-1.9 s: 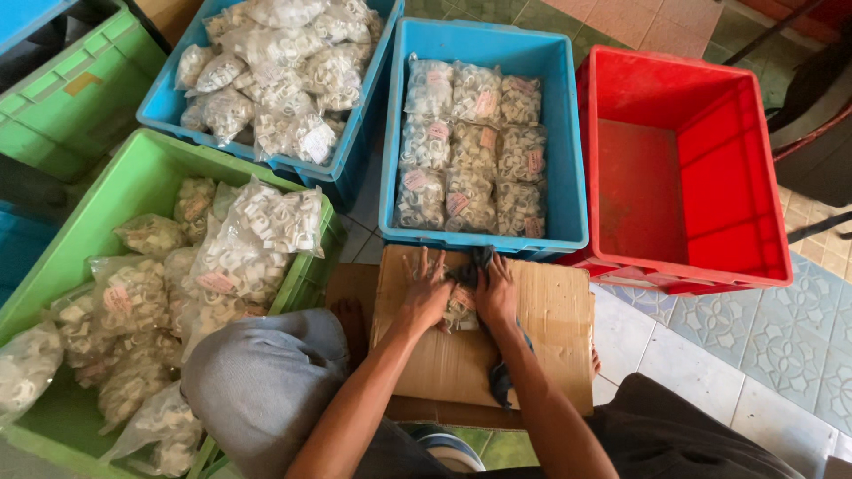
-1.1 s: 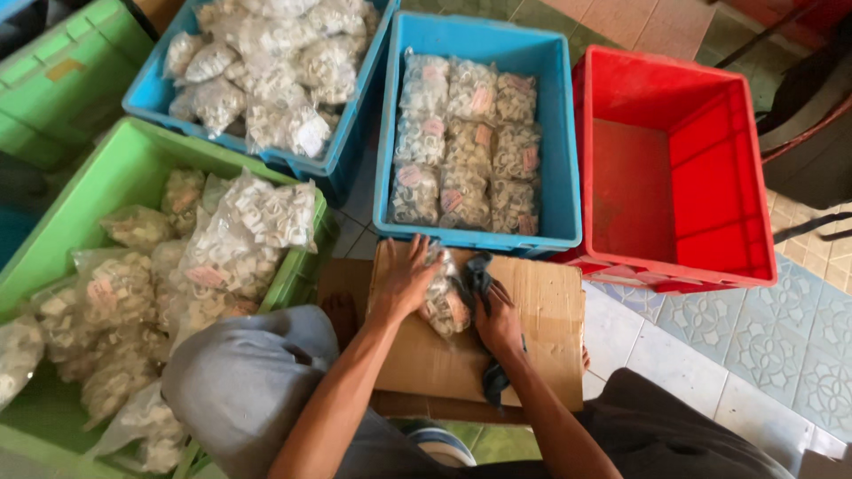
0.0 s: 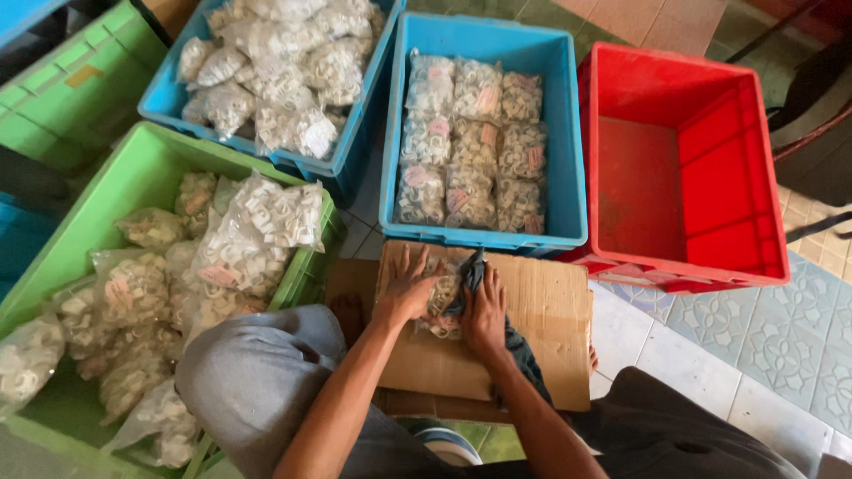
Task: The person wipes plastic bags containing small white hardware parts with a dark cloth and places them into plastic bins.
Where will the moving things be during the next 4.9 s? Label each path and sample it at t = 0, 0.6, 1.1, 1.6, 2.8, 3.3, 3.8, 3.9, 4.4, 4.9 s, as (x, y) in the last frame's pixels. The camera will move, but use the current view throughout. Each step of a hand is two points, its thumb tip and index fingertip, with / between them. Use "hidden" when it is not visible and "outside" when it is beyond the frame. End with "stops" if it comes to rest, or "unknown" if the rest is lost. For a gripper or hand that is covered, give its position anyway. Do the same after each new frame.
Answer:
clear bag of white parts: (441, 298) (454, 298) (460, 292) (462, 276) (525, 118) (538, 61) (522, 79) (524, 80) (522, 87) (522, 87)
dark cloth: (506, 327) (509, 300) stops
left hand: (442, 331)/(444, 260) (431, 302)/(446, 265) (425, 318)/(451, 260) (436, 315)/(452, 242) (495, 156)/(517, 93) (514, 80)/(531, 42) (508, 98)/(515, 78) (509, 97)/(516, 80) (500, 118)/(509, 99) (435, 168)/(440, 126)
right hand: (464, 290)/(476, 270) (455, 339)/(473, 266) (457, 335)/(479, 265) (463, 321)/(480, 250) (520, 162)/(539, 100) (539, 99)/(552, 44) (528, 114)/(527, 78) (527, 118)/(527, 82) (521, 148)/(525, 99) (434, 181)/(435, 126)

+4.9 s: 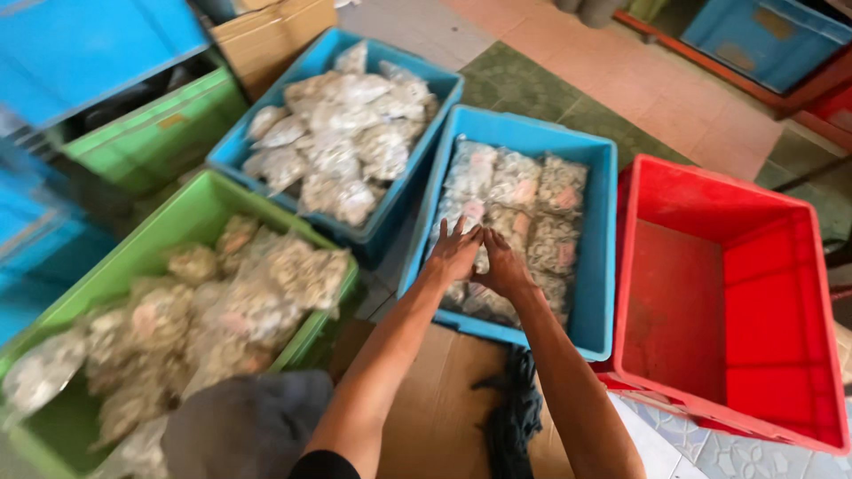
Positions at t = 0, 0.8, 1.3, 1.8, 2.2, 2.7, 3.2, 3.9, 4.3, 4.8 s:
clear bag of white parts: (309, 274) (327, 264) (343, 263) (461, 323) (484, 358) (479, 373) (472, 411) (468, 377) (459, 386) (465, 385)
left hand: (470, 265)/(485, 228) (295, 282)/(304, 257) (318, 274)/(329, 259) (438, 342)/(458, 326) (466, 376)/(489, 363) (453, 384)/(481, 372) (449, 423)/(467, 373) (453, 391)/(462, 362) (443, 366)/(448, 358) (431, 400)/(464, 367)
right hand: (467, 277)/(481, 226) (314, 321)/(309, 257) (337, 305)/(327, 258) (456, 376)/(460, 326) (480, 412)/(492, 363) (470, 421)/(484, 372) (483, 429)/(489, 383) (463, 408)/(503, 371) (444, 414)/(486, 378) (452, 399)/(473, 369)

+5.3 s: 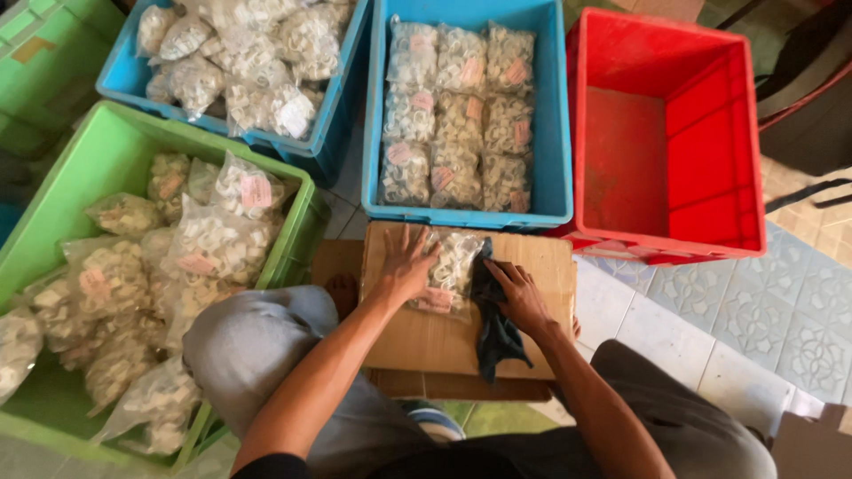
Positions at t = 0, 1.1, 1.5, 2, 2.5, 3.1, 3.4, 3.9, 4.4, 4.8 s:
dark cloth: (494, 314) (466, 271) (449, 286) (463, 274) (469, 269) (456, 271) (463, 269) (474, 271) (477, 272) (449, 276)
left hand: (433, 294)/(442, 247) (429, 270)/(449, 238) (419, 268)/(448, 242) (437, 261)/(447, 250) (423, 264)/(447, 242) (426, 271)/(446, 252) (430, 264)/(445, 248) (428, 267)/(452, 243) (430, 266)/(453, 247) (429, 266)/(437, 264)
right hand: (488, 300)/(483, 261) (466, 261)/(465, 230) (455, 312)/(442, 279) (458, 282)/(463, 247) (476, 259)/(472, 231) (460, 282)/(458, 255) (476, 275)/(473, 248) (483, 263)/(480, 234) (480, 261)/(477, 232) (464, 302)/(449, 275)

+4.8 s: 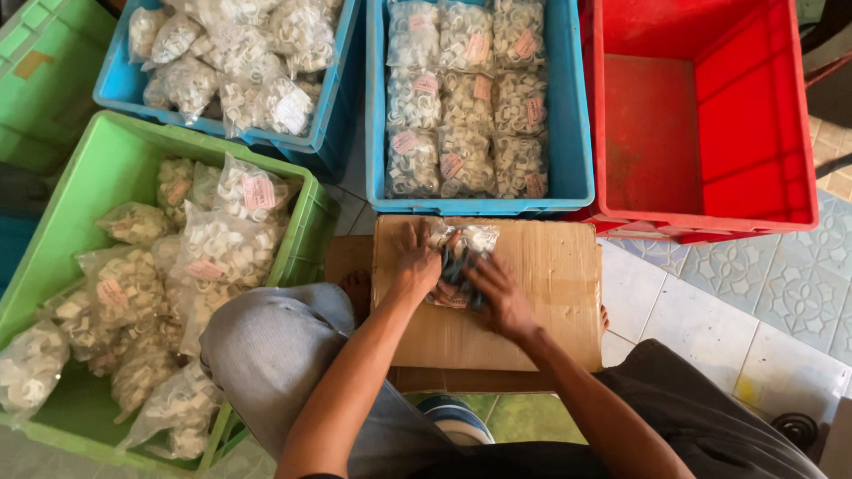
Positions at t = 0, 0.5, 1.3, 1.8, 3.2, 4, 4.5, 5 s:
clear bag of white parts: (459, 259) (461, 260) (463, 256) (463, 257) (458, 272) stops
dark cloth: (459, 273) (466, 276) (455, 280) (452, 285) (496, 282) (481, 290) (496, 304) (502, 292)
left hand: (440, 260)/(448, 257) (436, 256)/(444, 247) (430, 263)/(462, 233) (435, 250)/(460, 235) (454, 305)/(457, 244) (446, 261)/(457, 251) (435, 256)/(445, 230) (448, 305)/(446, 235)
right hand: (479, 297)/(460, 268) (483, 286)/(461, 259) (472, 312)/(457, 284) (474, 321)/(451, 296) (511, 274)/(511, 245) (485, 284)/(481, 243) (496, 292)/(496, 268) (514, 273)/(523, 241)

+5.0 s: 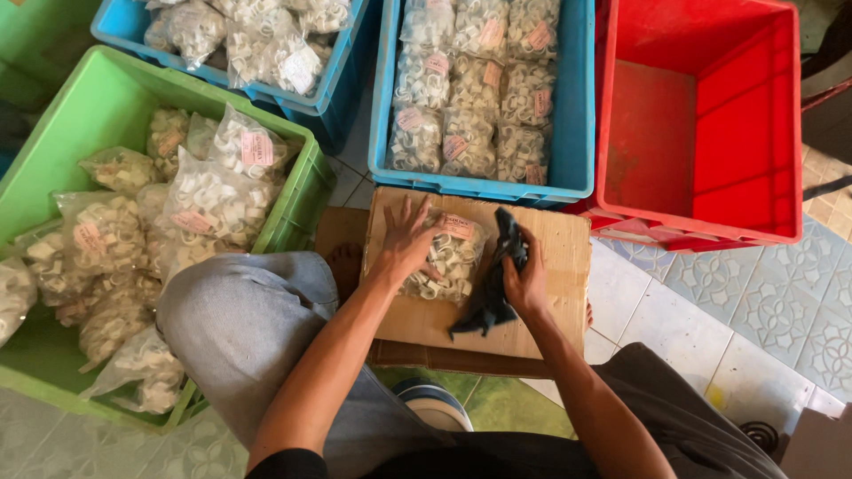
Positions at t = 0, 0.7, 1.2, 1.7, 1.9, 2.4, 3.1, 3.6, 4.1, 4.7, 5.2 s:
dark cloth: (495, 277) (459, 282) (451, 274) (451, 292) (472, 250) (453, 269) (500, 257) (477, 237) (475, 257) (464, 255) (472, 251)
left hand: (439, 286)/(444, 217) (431, 283)/(445, 218) (438, 290)/(444, 218) (432, 275)/(444, 219) (443, 288)/(441, 218) (440, 282)/(441, 218) (451, 249)/(445, 228) (435, 245)/(450, 227) (433, 247)/(449, 232) stops
right hand: (509, 258)/(521, 227) (465, 302)/(468, 259) (465, 293)/(455, 257) (466, 312)/(453, 277) (480, 249)/(472, 217) (470, 292)/(457, 256) (520, 241)/(528, 235) (478, 235)/(489, 214) (481, 260)/(482, 229) (467, 260)/(470, 233) (465, 246)/(476, 228)

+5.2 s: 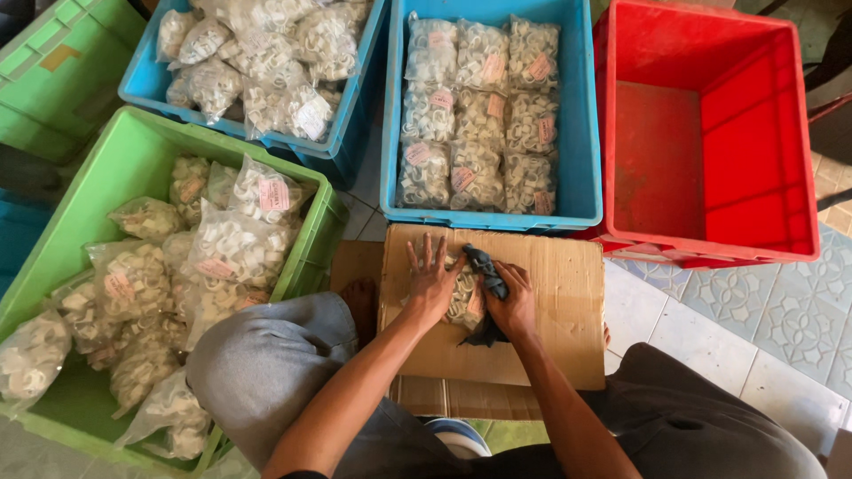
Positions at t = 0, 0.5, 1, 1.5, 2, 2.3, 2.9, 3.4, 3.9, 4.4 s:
clear bag of white parts: (465, 295) (466, 295) (454, 279) (449, 270) (448, 281) (444, 282) (448, 285) (449, 281) (450, 284) (449, 288)
dark cloth: (487, 286) (492, 292) (487, 286) (475, 330) (468, 317) (473, 274) (477, 278) (463, 291) (465, 291) (475, 291)
left hand: (445, 287)/(465, 261) (444, 298)/(466, 264) (469, 313)/(435, 291) (455, 320)/(438, 250) (443, 325)/(443, 259) (444, 325)/(444, 256) (447, 333)/(447, 255) (441, 302)/(446, 254) (449, 331)/(446, 255) (449, 334)/(447, 255)
right hand: (481, 281)/(491, 263) (482, 276)/(494, 265) (481, 270)/(493, 258) (472, 305)/(490, 289) (463, 287)/(469, 272) (458, 257)/(471, 235) (468, 253)/(471, 232) (457, 292)/(460, 268) (462, 295)/(461, 263) (471, 276)/(468, 248)

